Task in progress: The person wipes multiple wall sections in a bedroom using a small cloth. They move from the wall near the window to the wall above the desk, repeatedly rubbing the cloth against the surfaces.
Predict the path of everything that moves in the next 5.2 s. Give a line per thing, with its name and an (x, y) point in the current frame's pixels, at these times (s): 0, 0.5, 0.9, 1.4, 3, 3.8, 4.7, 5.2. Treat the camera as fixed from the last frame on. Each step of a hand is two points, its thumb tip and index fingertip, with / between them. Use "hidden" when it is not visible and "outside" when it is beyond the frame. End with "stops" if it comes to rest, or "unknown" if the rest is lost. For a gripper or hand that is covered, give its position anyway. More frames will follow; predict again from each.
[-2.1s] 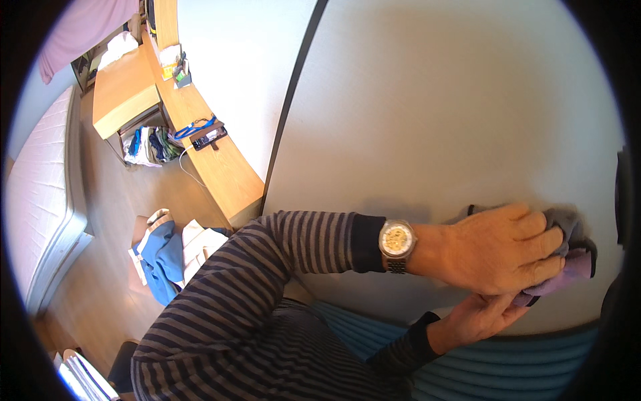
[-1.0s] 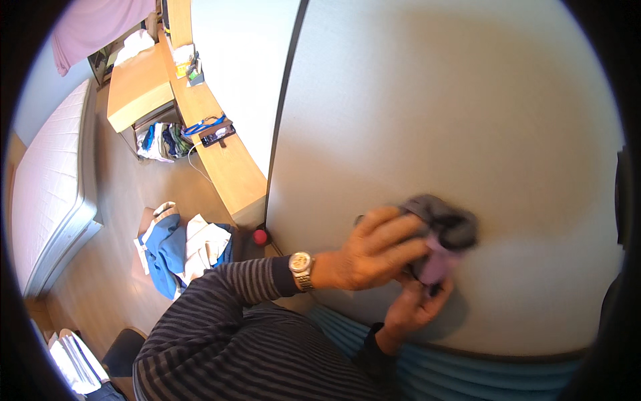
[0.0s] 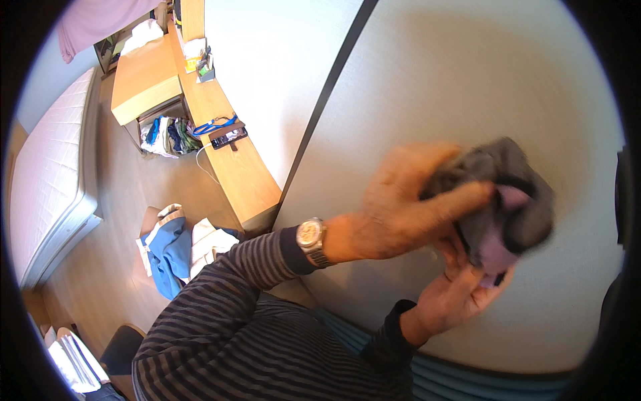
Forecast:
gray and purple cloth: (497, 209) (464, 211) (526, 305) (433, 319) (497, 321) (345, 255) (425, 158) (331, 247)
left hand: (451, 221)/(477, 191) (442, 250)/(454, 210) (502, 345)/(510, 334) (414, 338)/(419, 335) (476, 347)/(486, 340) (327, 266)/(337, 256) (404, 183)/(410, 161) (321, 261)/(323, 241)
right hand: (479, 266)/(504, 246) (435, 263)/(459, 241) (456, 332)/(476, 327) (389, 324)/(406, 316) (463, 348)/(480, 332) (335, 267)/(334, 259) (390, 208)/(431, 179) (330, 264)/(334, 263)

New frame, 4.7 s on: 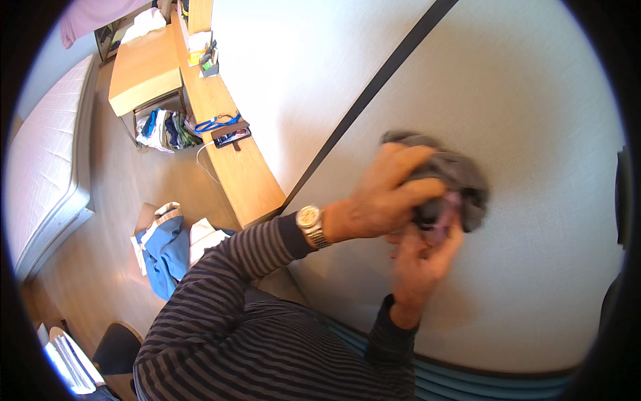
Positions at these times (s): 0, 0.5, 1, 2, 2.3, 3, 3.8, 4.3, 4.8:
gray and purple cloth: (447, 184) (336, 254) (443, 307) (352, 236) (348, 259) (523, 321) (412, 211) (355, 265) (466, 317)
left hand: (426, 206)/(437, 188) (325, 268)/(329, 249) (420, 326)/(443, 317) (343, 247)/(344, 227) (336, 270)/(343, 252) (504, 353)/(512, 348) (389, 220)/(400, 201) (344, 276)/(348, 255) (444, 333)/(469, 326)
right hand: (410, 227)/(449, 203) (335, 271)/(339, 270) (422, 328)/(437, 319) (342, 256)/(351, 251) (343, 275)/(348, 272) (481, 349)/(496, 340) (396, 245)/(413, 236) (354, 283)/(359, 277) (437, 334)/(463, 331)

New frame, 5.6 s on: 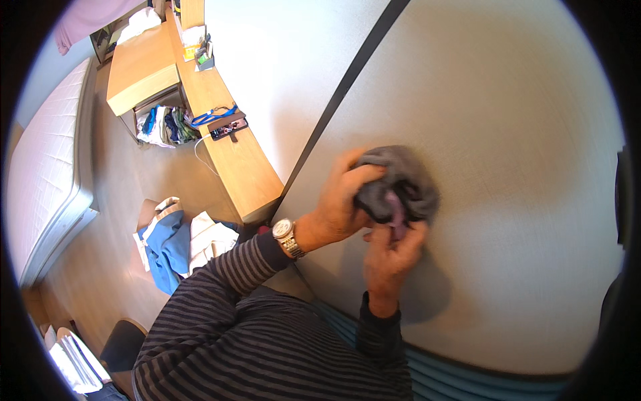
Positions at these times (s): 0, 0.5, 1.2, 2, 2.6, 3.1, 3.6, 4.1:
gray and purple cloth: (397, 187) (357, 259) (548, 298) (540, 207) (508, 334) (473, 239) (381, 212) (422, 296)
left hand: (386, 200)/(382, 169) (348, 266)/(348, 248) (523, 321)/(538, 316) (525, 257)/(543, 236) (481, 351)/(488, 348) (441, 270)/(457, 259) (378, 242)/(369, 213) (403, 312)/(415, 303)
right hand: (380, 220)/(401, 208) (354, 276)/(359, 269) (500, 319)/(525, 311) (503, 266)/(523, 249) (452, 337)/(472, 334) (426, 275)/(459, 263) (369, 245)/(380, 235) (398, 316)/(419, 304)

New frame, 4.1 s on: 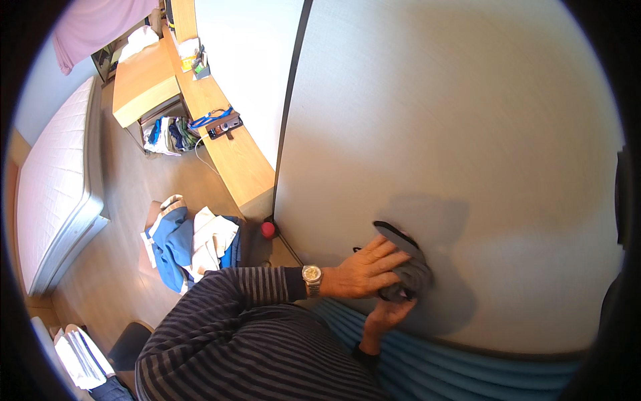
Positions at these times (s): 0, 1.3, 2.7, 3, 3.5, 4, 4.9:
gray and purple cloth: (410, 269) (336, 206) (444, 127) (377, 141) (431, 228) (450, 260) (342, 190)
left hand: (390, 285)/(399, 273) (325, 226)/(323, 205) (418, 185)/(428, 133) (373, 175)/(365, 138) (411, 257)/(407, 239) (398, 288)/(427, 272) (330, 212)/(330, 199)
right hand: (387, 292)/(410, 280) (333, 235)/(338, 226) (411, 192)/(440, 177) (357, 193)/(380, 176) (406, 287)/(451, 268) (408, 288)/(450, 276) (341, 222)/(355, 207)

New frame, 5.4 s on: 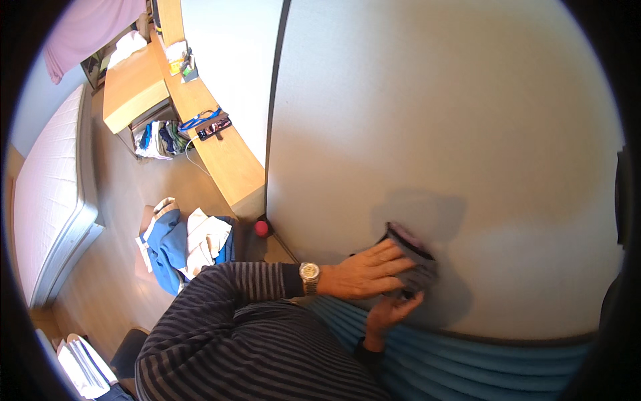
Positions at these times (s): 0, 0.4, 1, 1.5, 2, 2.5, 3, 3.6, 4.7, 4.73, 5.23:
gray and purple cloth: (415, 267) (484, 278) (351, 156) (373, 219) (452, 265) (436, 192) (334, 170) (332, 252) (331, 240) (331, 244) (288, 266)
left hand: (387, 288)/(401, 279) (436, 314)/(459, 311) (348, 206)/(345, 162) (370, 259)/(376, 227) (429, 298)/(454, 300) (403, 241)/(424, 222) (342, 204)/(327, 163) (336, 258)/(333, 238) (328, 257)/(325, 235) (329, 264)/(325, 242) (284, 282)/(276, 259)
right hand: (393, 292)/(418, 282) (440, 300)/(469, 295) (341, 200)/(368, 178) (364, 252)/(384, 234) (409, 293)/(449, 288) (382, 237)/(426, 226) (336, 207)/(354, 186) (331, 270)/(353, 244) (326, 268)/(316, 241) (327, 272)/(317, 244) (285, 275)/(275, 258)

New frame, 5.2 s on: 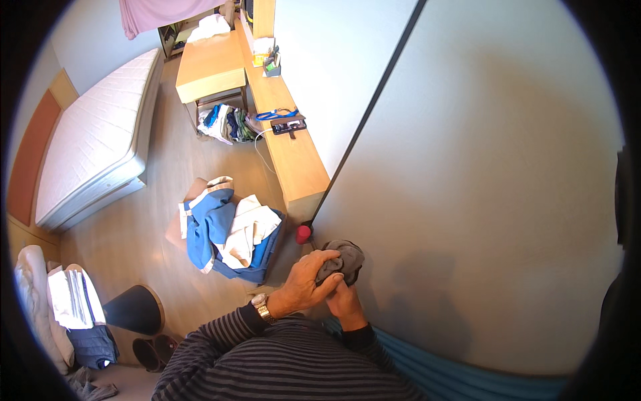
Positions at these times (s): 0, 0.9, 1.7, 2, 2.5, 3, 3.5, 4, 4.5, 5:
gray and purple cloth: (342, 264) (189, 233) (203, 244) (186, 240) (121, 240) (111, 237) (119, 195) (109, 174) (107, 164) (128, 134)
left hand: (336, 276)/(335, 253) (179, 259)/(173, 232) (89, 382)/(97, 378) unknown
right hand: (333, 273)/(328, 255) (187, 237)/(187, 229) (198, 244)/(195, 240) (181, 240)/(184, 231) (118, 240)/(122, 237) (106, 234)/(111, 232) (114, 196)/(119, 195) (106, 170)/(112, 169) (102, 162)/(112, 160) (124, 131)/(131, 133)

